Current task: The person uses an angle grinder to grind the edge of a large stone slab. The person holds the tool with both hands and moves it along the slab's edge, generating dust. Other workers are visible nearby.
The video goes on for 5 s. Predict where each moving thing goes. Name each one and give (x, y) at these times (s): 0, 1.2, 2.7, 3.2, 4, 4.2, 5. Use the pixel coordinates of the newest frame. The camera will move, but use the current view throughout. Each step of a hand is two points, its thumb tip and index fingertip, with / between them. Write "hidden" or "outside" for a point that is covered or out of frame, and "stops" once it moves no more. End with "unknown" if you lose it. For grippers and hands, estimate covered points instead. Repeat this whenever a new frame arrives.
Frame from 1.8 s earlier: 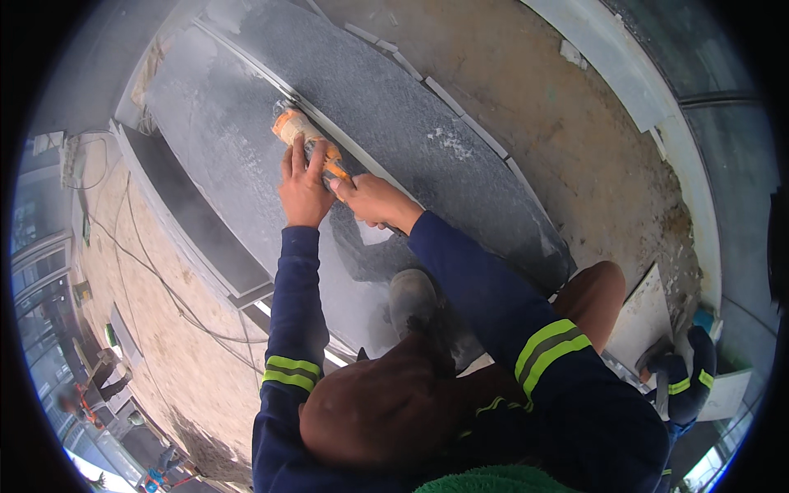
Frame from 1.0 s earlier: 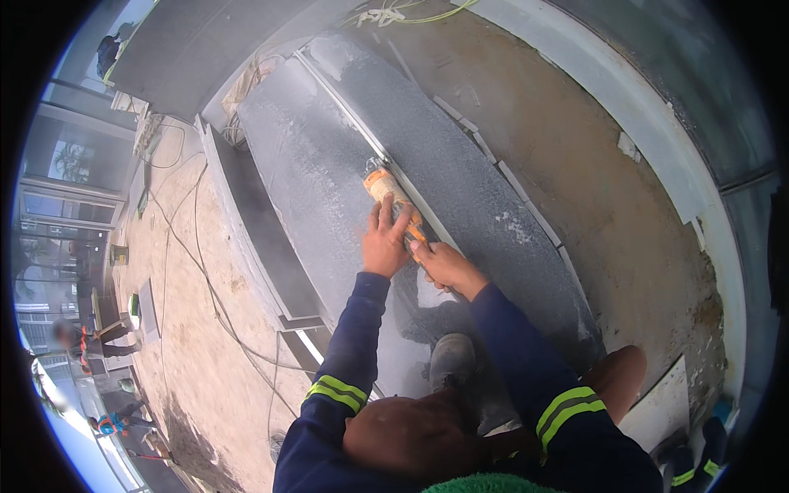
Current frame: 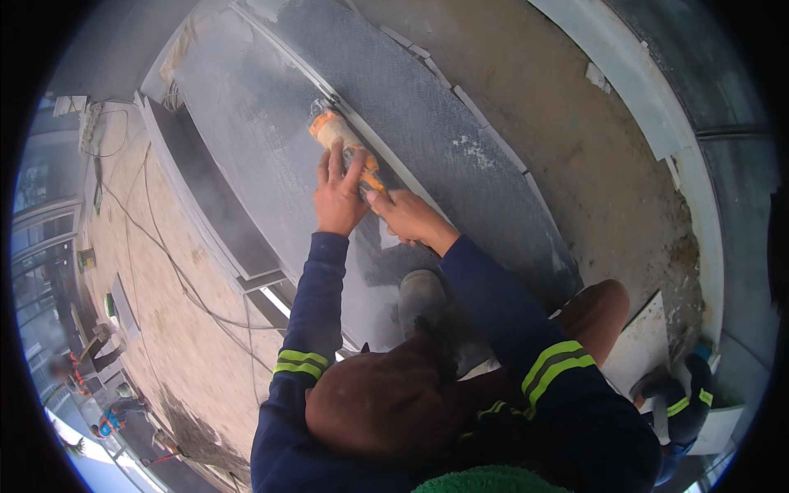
orange angle grinder: (341, 143) (340, 143) (353, 156) (344, 145) (352, 158) stops
left hand: (366, 186)/(365, 151) (365, 183)/(364, 147) (374, 195)/(373, 159) (364, 184)/(365, 149) (374, 203)/(377, 167) (374, 202)/(376, 166) (371, 197)/(374, 162)
right hand: (370, 192)/(384, 217) (370, 189)/(383, 215) (379, 205)/(394, 237) (367, 191)/(383, 218) (385, 214)/(398, 239) (383, 211)/(397, 237) (379, 207)/(394, 233)

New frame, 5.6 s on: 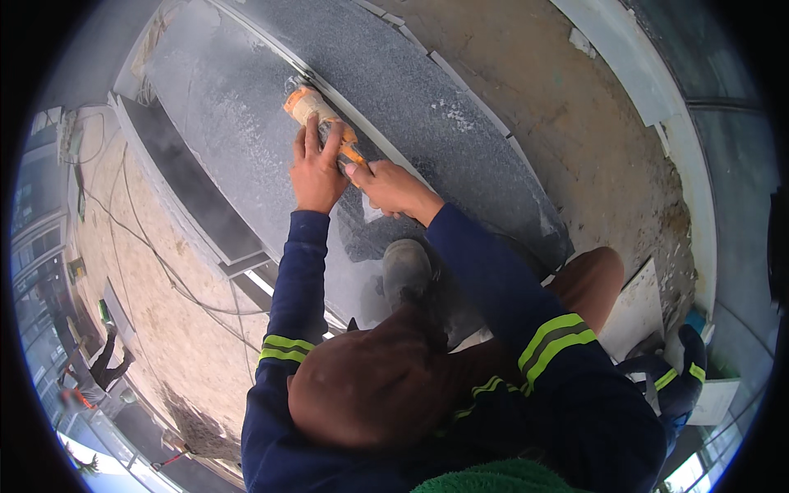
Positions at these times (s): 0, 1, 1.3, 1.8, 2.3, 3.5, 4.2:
left hand: (344, 159)/(344, 122) (352, 170)/(351, 133) (353, 169)/(350, 131) (354, 171)/(354, 135) (346, 162)/(342, 123) (349, 169)/(345, 131) (354, 171)/(355, 135)
right hand: (349, 166)/(368, 194) (358, 178)/(378, 207) (358, 176)/(377, 204) (361, 182)/(379, 208) (346, 168)/(368, 197) (353, 176)/(374, 210) (361, 181)/(381, 207)

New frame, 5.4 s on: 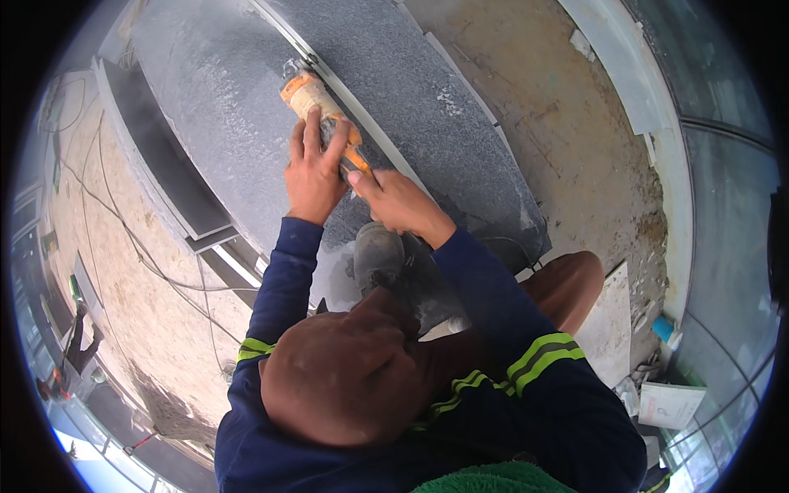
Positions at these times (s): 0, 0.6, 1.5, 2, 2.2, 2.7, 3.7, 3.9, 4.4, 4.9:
orange angle grinder: (322, 112) (310, 104) (306, 96) (322, 103) (312, 101) (317, 104) (323, 113) (321, 110) (324, 114) (334, 140)
left hand: (341, 158)/(348, 120) (331, 153)/(337, 114) (303, 128)/(301, 94) (334, 147)/(342, 107) (330, 145)/(336, 106) (336, 146)/(343, 106) (340, 156)/(349, 118) unknown
right hand: (352, 171)/(370, 200) (344, 164)/(360, 193) (315, 153)/(321, 185) (340, 163)/(355, 185) (337, 155)/(355, 188) (343, 157)/(360, 188) (353, 169)/(370, 197) (351, 166)/(368, 194) (353, 172)/(372, 199) (342, 171)/(365, 199)

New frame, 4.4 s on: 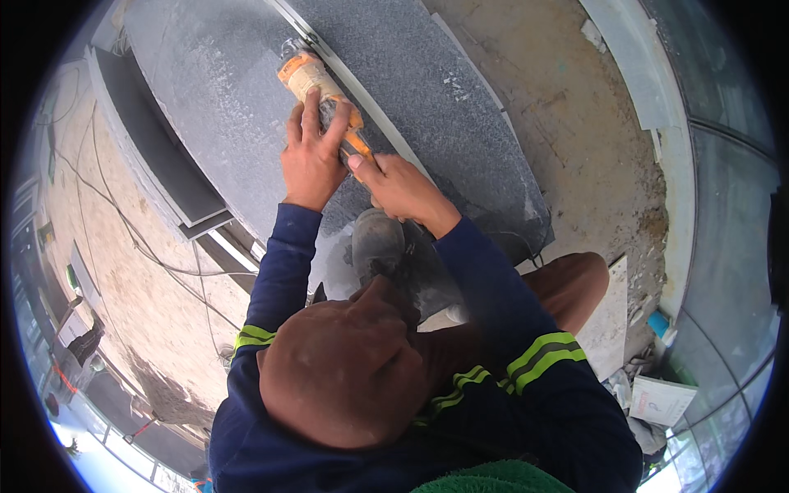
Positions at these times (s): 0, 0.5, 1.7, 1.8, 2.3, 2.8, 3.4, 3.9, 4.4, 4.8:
orange angle grinder: (320, 96) (330, 123) (324, 106) (324, 107) (325, 92) (329, 102) (331, 110) (318, 89) (331, 112) (336, 119)
left hand: (339, 141)/(348, 102) (337, 129)/(333, 90) (344, 147)/(353, 109) (346, 151)/(355, 112) (352, 138)/(355, 99) (363, 152)/(365, 112) (353, 159)/(362, 123) (338, 138)/(345, 98) (354, 161)/(362, 123) (360, 170)/(368, 133)
right hand: (350, 156)/(370, 185) (338, 155)/(362, 185) (357, 165)/(376, 191) (358, 169)/(378, 195) (360, 146)/(374, 175) (371, 163)/(384, 188) (367, 177)/(383, 202) (348, 150)/(364, 179) (366, 179)/(382, 206) (374, 190)/(389, 215)

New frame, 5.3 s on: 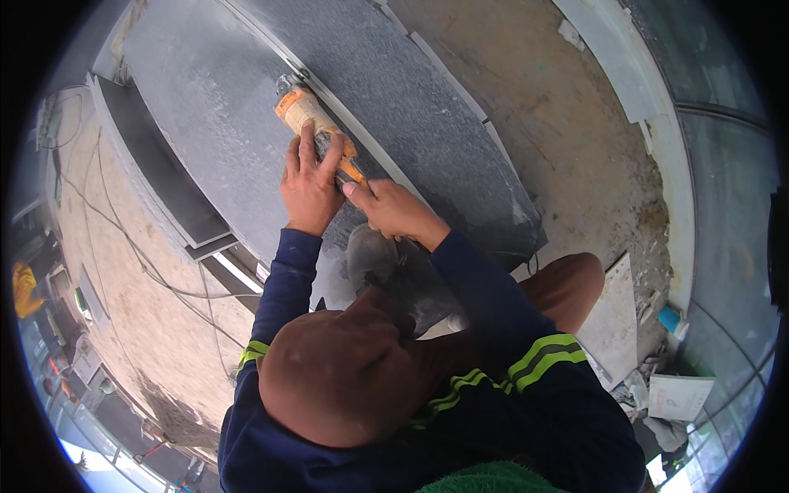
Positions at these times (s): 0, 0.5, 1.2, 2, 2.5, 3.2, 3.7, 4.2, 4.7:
left hand: (338, 170)/(342, 133) (340, 173)/(344, 136) (348, 175)/(351, 141) (349, 181)/(351, 147) (341, 169)/(344, 133) (347, 179)/(348, 139) stops
right hand: (347, 186)/(367, 213) (349, 186)/(368, 213) (357, 192)/(373, 216) (358, 196)/(378, 225) (350, 180)/(368, 210) (356, 191)/(373, 219) stops

